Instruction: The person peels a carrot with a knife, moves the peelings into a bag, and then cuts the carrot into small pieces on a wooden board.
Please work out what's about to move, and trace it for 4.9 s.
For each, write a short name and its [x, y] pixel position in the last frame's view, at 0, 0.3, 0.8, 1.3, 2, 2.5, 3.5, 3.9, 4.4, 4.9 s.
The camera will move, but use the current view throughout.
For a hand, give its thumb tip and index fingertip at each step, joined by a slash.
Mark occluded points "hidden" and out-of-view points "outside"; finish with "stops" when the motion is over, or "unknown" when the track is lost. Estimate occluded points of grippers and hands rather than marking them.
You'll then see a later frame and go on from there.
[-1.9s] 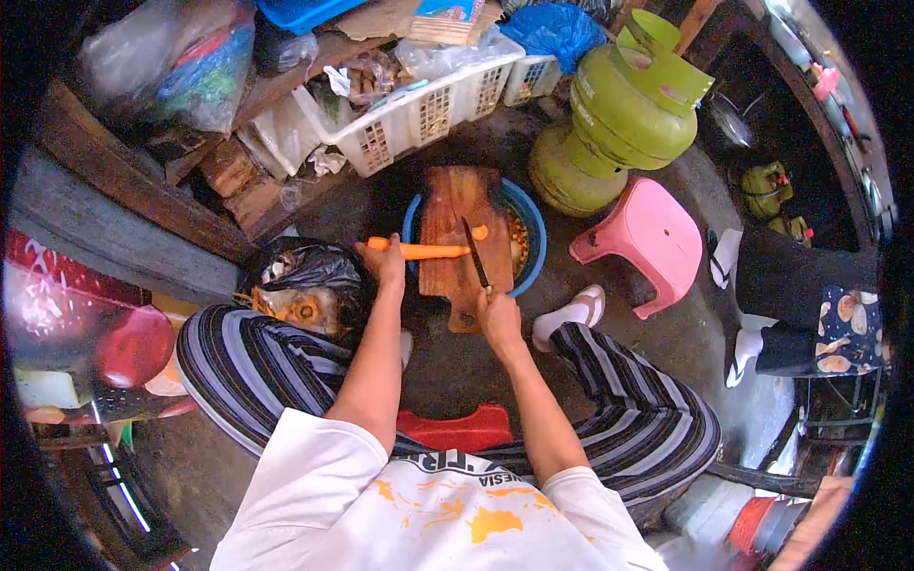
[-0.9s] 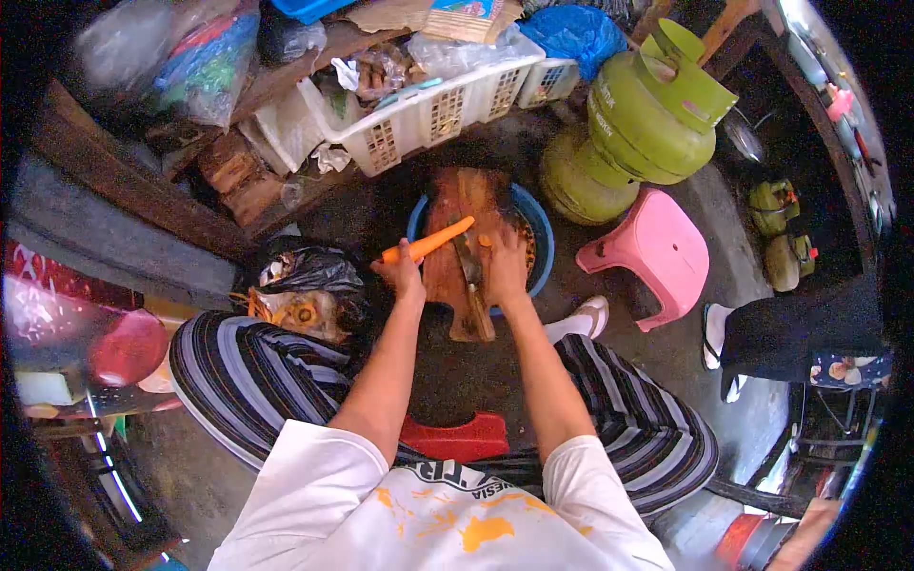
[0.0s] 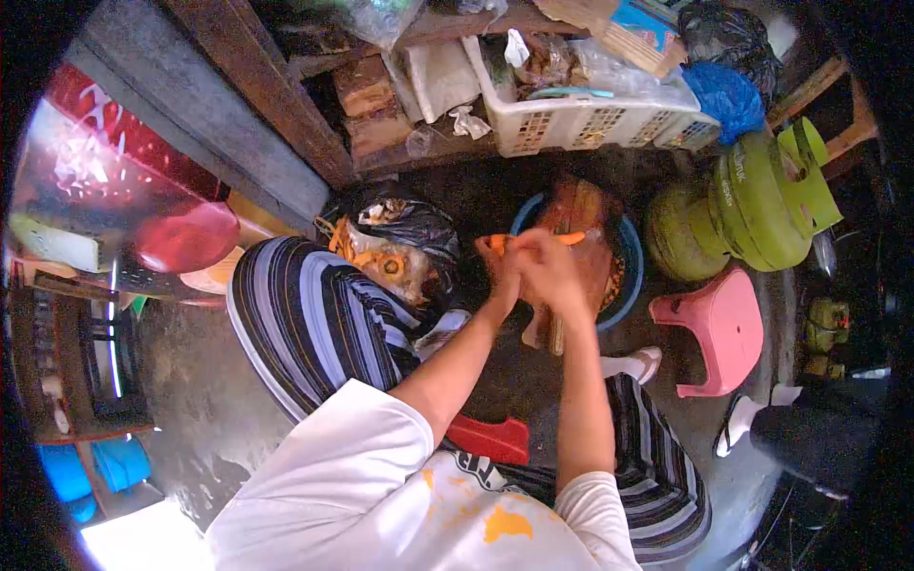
kitchen knife: [557, 325] [557, 325] [610, 304] [586, 273] [577, 269] [605, 267] [586, 278] [583, 273] [573, 273] [589, 270]
peeled carrot: [531, 240] [536, 246] [565, 231] [574, 250] [576, 249] [562, 255] [566, 264] stops
left hand: [510, 238]/[494, 236] [516, 246]/[498, 240] [545, 236]/[529, 222] [545, 252]/[548, 232] [543, 253]/[548, 234] [569, 268]/[559, 238] [573, 249]/[567, 248] stops
right hand: [513, 258]/[515, 244] [460, 250]/[472, 229] [596, 316]/[606, 317] [577, 302]/[588, 301] [564, 286]/[569, 299] [595, 299]/[599, 307] [567, 314]/[578, 323] [563, 309]/[574, 321] [557, 299]/[567, 311] [572, 307]/[579, 319]

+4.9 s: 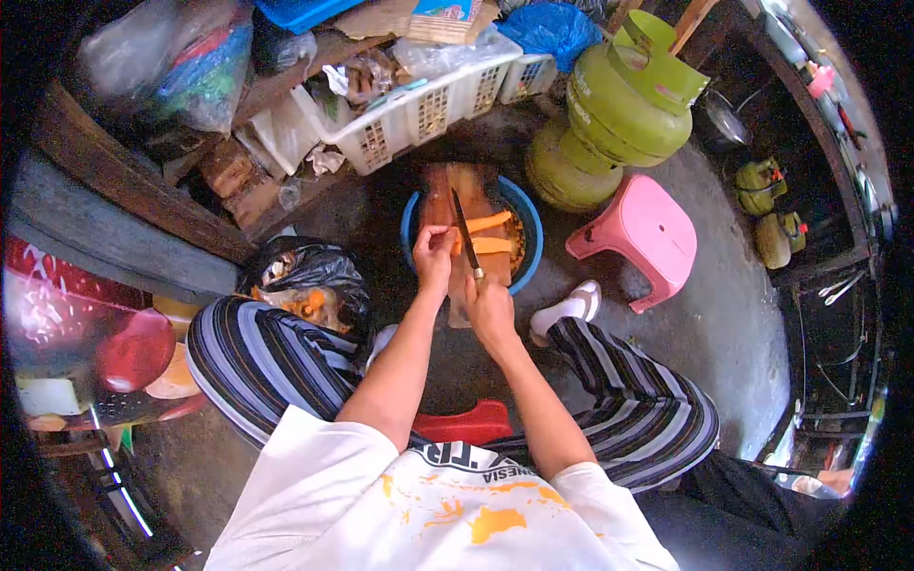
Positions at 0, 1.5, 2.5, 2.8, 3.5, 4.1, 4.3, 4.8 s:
kitchen knife: [468, 240] [458, 256] [454, 243] [451, 246] [454, 252] [538, 228] [557, 228] [563, 225]
peeled carrot: [456, 244] [451, 240] [447, 243] [449, 236] [451, 236] [470, 242] [484, 242] [464, 288]
left hand: [452, 231]/[448, 232] [450, 234]/[446, 230] [449, 234]/[444, 233] [458, 238]/[452, 225] [457, 243]/[447, 226] [472, 266]/[469, 259] [483, 248]/[481, 233] [485, 241]/[492, 230]
right hand: [472, 279]/[486, 286] [458, 283]/[471, 290] [455, 279]/[474, 282] [453, 279]/[471, 279] [452, 281]/[468, 281] [534, 258]/[543, 267] [549, 256]/[555, 271] [554, 255]/[558, 271]

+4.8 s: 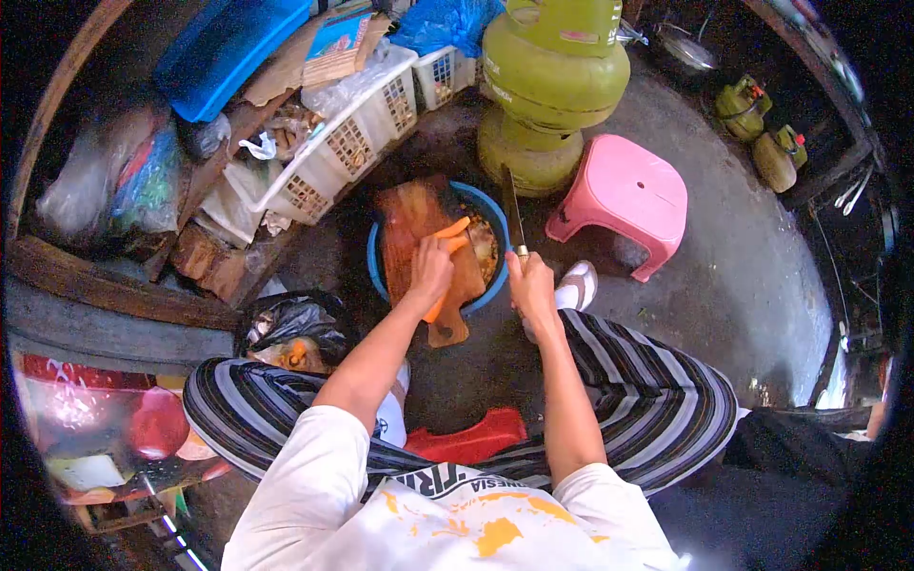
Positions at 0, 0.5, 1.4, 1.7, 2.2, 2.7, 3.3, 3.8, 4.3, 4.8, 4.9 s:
kitchen knife: [514, 217] [508, 227] [490, 243] [482, 253] [467, 280] [459, 282] [459, 280] [452, 279] stops
peeled carrot: [434, 307] [432, 299] [432, 299] [434, 309] [438, 259] stops
tapered carrot piece: [451, 228] [451, 228] [408, 206] stops
carrot slab: [454, 246] [410, 239] stops
carrot slab: [422, 240] [398, 236] [394, 246] stops
left hand: [446, 254]/[450, 241] [403, 244]/[389, 229] [411, 218]/[397, 200] [425, 268]/[409, 245] [443, 271]/[428, 253] [433, 278]/[423, 247] [447, 285]/[441, 255] [442, 287]/[436, 258] stops
right hand: [511, 252]/[523, 267] [507, 262]/[518, 277] [490, 276]/[506, 288] [486, 284]/[501, 292] [476, 314]/[492, 314] [466, 315]/[483, 319] [464, 315]/[481, 317] [459, 313]/[476, 317] [456, 309]/[473, 311] stops

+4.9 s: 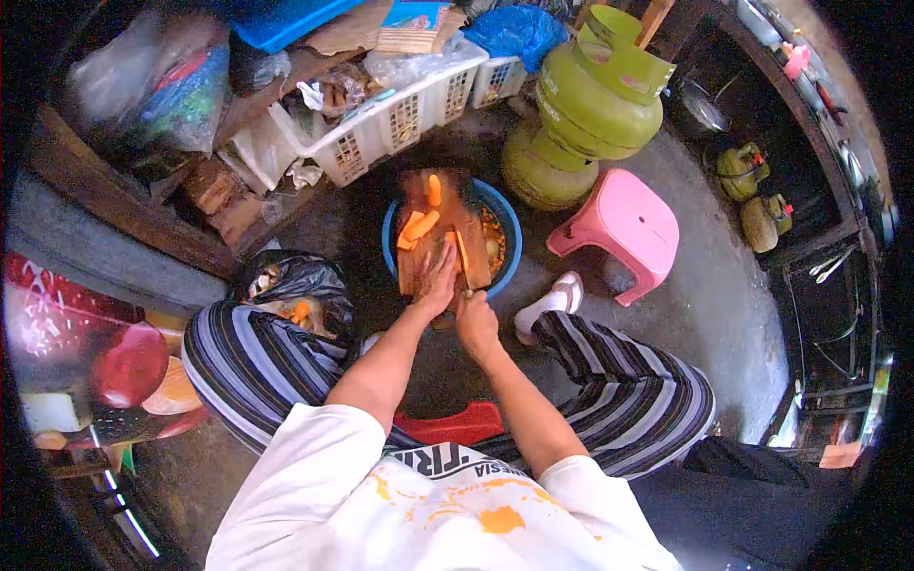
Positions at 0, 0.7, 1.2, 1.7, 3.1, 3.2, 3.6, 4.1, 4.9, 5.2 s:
kitchen knife: [463, 266] [463, 266] [461, 266] [458, 267] [449, 268] [453, 267] [497, 251] [487, 258] [478, 253] [481, 244]
right hand: [462, 299]/[478, 302] [464, 302]/[481, 307] [465, 297]/[477, 308] [461, 302]/[473, 300] [450, 302]/[463, 300] [455, 298]/[469, 300] [498, 285]/[511, 291] [491, 295]/[506, 297] [483, 288]/[499, 291] [485, 274]/[498, 280]

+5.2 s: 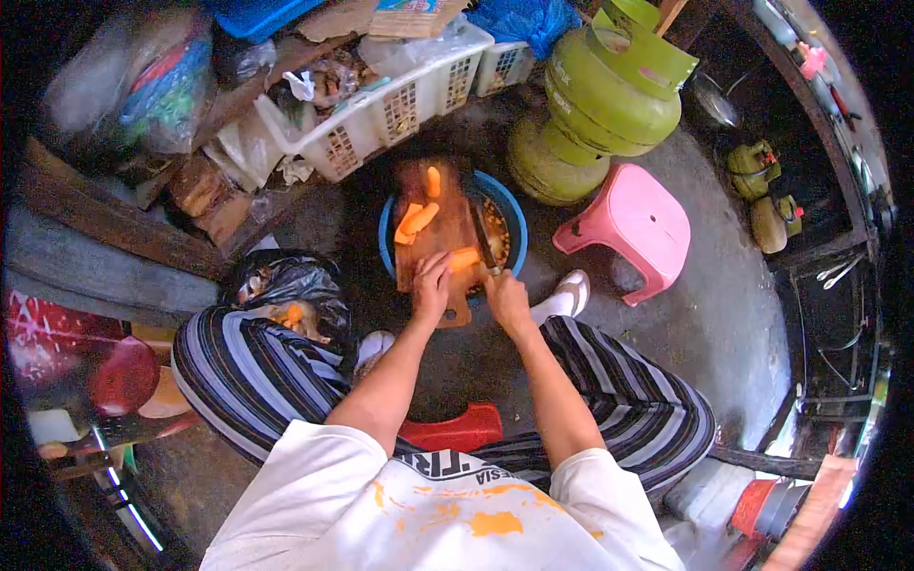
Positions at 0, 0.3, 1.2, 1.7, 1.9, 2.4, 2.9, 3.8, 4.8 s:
kitchen knife: [484, 243] [473, 247] [465, 251] [486, 246] [491, 242] [479, 246] [474, 248] stops
right hand: [487, 275]/[501, 281] [479, 282]/[495, 287] [473, 285]/[488, 286] [489, 280]/[504, 286] [496, 279]/[510, 282] [482, 284]/[497, 285] [477, 283]/[492, 288] [474, 289]/[488, 291] [470, 288]/[486, 289]

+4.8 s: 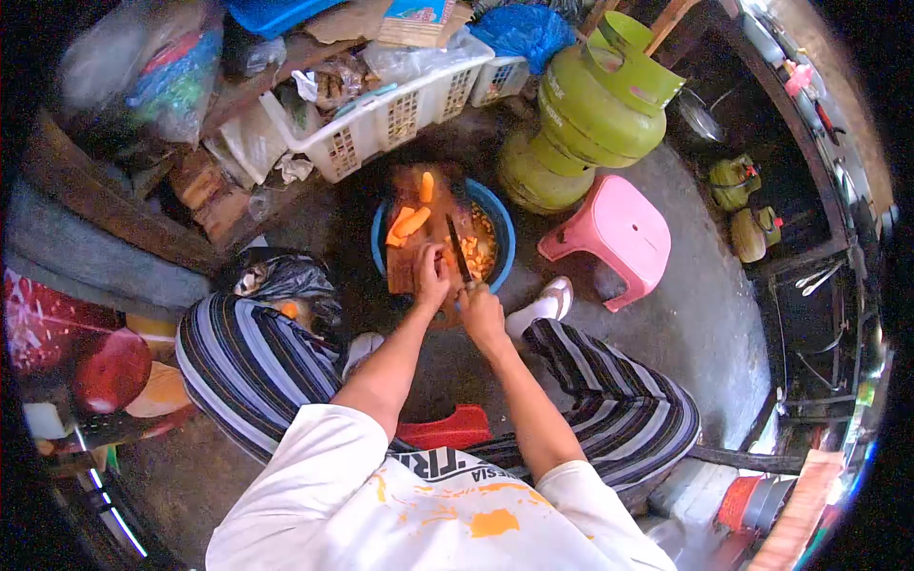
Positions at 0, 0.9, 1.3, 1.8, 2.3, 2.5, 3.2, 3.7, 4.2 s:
kitchen knife: [460, 254] [452, 259] [457, 265] [477, 251] [487, 267] [498, 274] [485, 253] [461, 267] [458, 260]
carrot slab: [414, 221] [414, 221] [418, 217] [408, 220] [424, 238] [426, 236] [435, 245] stops
left hand: [442, 260]/[441, 249] [444, 256]/[445, 252] [415, 229]/[410, 210] [408, 232]/[396, 216] [434, 250]/[407, 231] [429, 247]/[416, 233] [422, 251]/[424, 235] [441, 260]/[439, 234] [442, 269]/[445, 241]
right hand: [462, 290]/[476, 292] [453, 289]/[466, 297] [468, 301]/[482, 301] [486, 285]/[502, 287] [492, 283]/[499, 296] [513, 292]/[519, 303] [490, 286]/[505, 285] [462, 298]/[475, 283] [465, 293]/[476, 291]

